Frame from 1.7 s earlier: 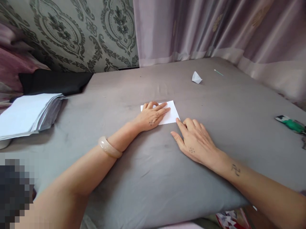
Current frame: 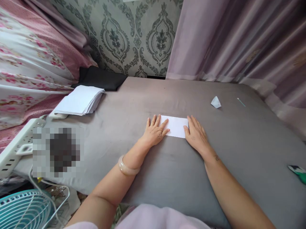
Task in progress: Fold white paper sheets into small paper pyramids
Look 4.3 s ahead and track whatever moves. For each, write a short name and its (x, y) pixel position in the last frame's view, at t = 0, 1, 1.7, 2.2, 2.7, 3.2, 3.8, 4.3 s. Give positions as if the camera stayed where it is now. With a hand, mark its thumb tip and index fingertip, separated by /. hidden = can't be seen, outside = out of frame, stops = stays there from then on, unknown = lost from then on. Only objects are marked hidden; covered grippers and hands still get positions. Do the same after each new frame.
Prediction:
white paper sheet: (174, 127) (167, 131) (166, 124) stops
left hand: (169, 130)/(167, 120) (154, 137)/(161, 132) (156, 129)/(155, 131) (154, 127)/(153, 130) (154, 128)/(152, 130) (155, 130)/(161, 125) (154, 131)/(156, 121) (155, 130)/(153, 125)
right hand: (185, 126)/(187, 117) (180, 132)/(179, 131) (175, 128)/(175, 129) (173, 125)/(176, 129) (172, 126)/(176, 130) (168, 126)/(164, 120) (158, 134)/(160, 122) (174, 128)/(175, 119)

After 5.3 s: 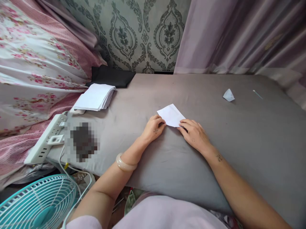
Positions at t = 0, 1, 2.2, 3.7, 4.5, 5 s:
white paper sheet: (171, 116) (172, 115) (173, 115) (175, 117) (167, 124) (168, 124)
left hand: (165, 125)/(166, 124) (166, 121)/(164, 124) (169, 121)/(174, 121) (168, 116)/(169, 110) (160, 127)/(157, 116) (156, 132)/(164, 128)
right hand: (179, 128)/(178, 127) (181, 123)/(183, 126) (181, 123)/(183, 126) (175, 132)/(179, 128) (176, 124)/(173, 122) (182, 134)/(172, 130)

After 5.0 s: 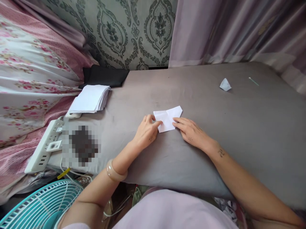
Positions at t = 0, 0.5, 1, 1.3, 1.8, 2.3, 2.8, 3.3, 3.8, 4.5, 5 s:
white paper sheet: (167, 119) (170, 117) (172, 116) (173, 116) (173, 115) (171, 116) stops
left hand: (156, 128)/(163, 123) (168, 128)/(169, 128) (171, 122)/(169, 122) (171, 121)/(169, 122) (170, 121)/(169, 121) (166, 118)/(163, 119) (166, 118)/(163, 119) (166, 117)/(163, 119) (170, 124)/(169, 119) (172, 135)/(166, 124) (160, 121)/(156, 114)

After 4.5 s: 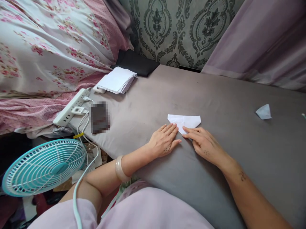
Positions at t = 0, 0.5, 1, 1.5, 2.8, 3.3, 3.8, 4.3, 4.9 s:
left hand: (182, 143)/(179, 129) (174, 124)/(171, 115) (179, 111)/(180, 106) (182, 121)/(188, 125) (185, 128)/(189, 126) stops
right hand: (194, 139)/(182, 136) (189, 141)/(181, 136) (181, 138)/(180, 131) (187, 138)/(182, 132) (195, 124)/(194, 117) (195, 123)/(195, 117) (195, 124)/(194, 117) (195, 124)/(193, 115) (192, 122)/(189, 119)

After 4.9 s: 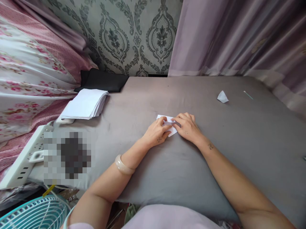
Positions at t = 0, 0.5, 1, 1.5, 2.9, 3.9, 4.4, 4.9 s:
left hand: (170, 132)/(172, 127) (168, 130)/(167, 119) (168, 131)/(167, 123) (167, 132)/(167, 124) (173, 134)/(162, 122) (160, 121)/(158, 117) (161, 126)/(161, 120) (162, 125)/(162, 124)
right hand: (174, 124)/(171, 121) (173, 124)/(169, 125) (178, 126)/(174, 125) (188, 131)/(176, 128) (173, 128)/(167, 123) (183, 126)/(182, 120) (183, 126)/(184, 120) (184, 128)/(183, 128)

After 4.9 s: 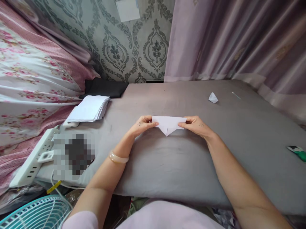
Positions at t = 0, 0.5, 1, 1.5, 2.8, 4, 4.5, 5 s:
left hand: (159, 123)/(159, 123) (158, 126)/(158, 129) (158, 127)/(156, 127) (156, 125)/(154, 127) (156, 126)/(154, 128) (158, 132)/(164, 128) (151, 132)/(155, 132) (177, 129)/(176, 126)
right hand: (178, 124)/(177, 125) (182, 127)/(177, 130) (181, 126)/(182, 131) (181, 125)/(183, 130) (180, 126)/(183, 130) (168, 134)/(167, 128) (180, 130)/(177, 129) (182, 128)/(177, 128)

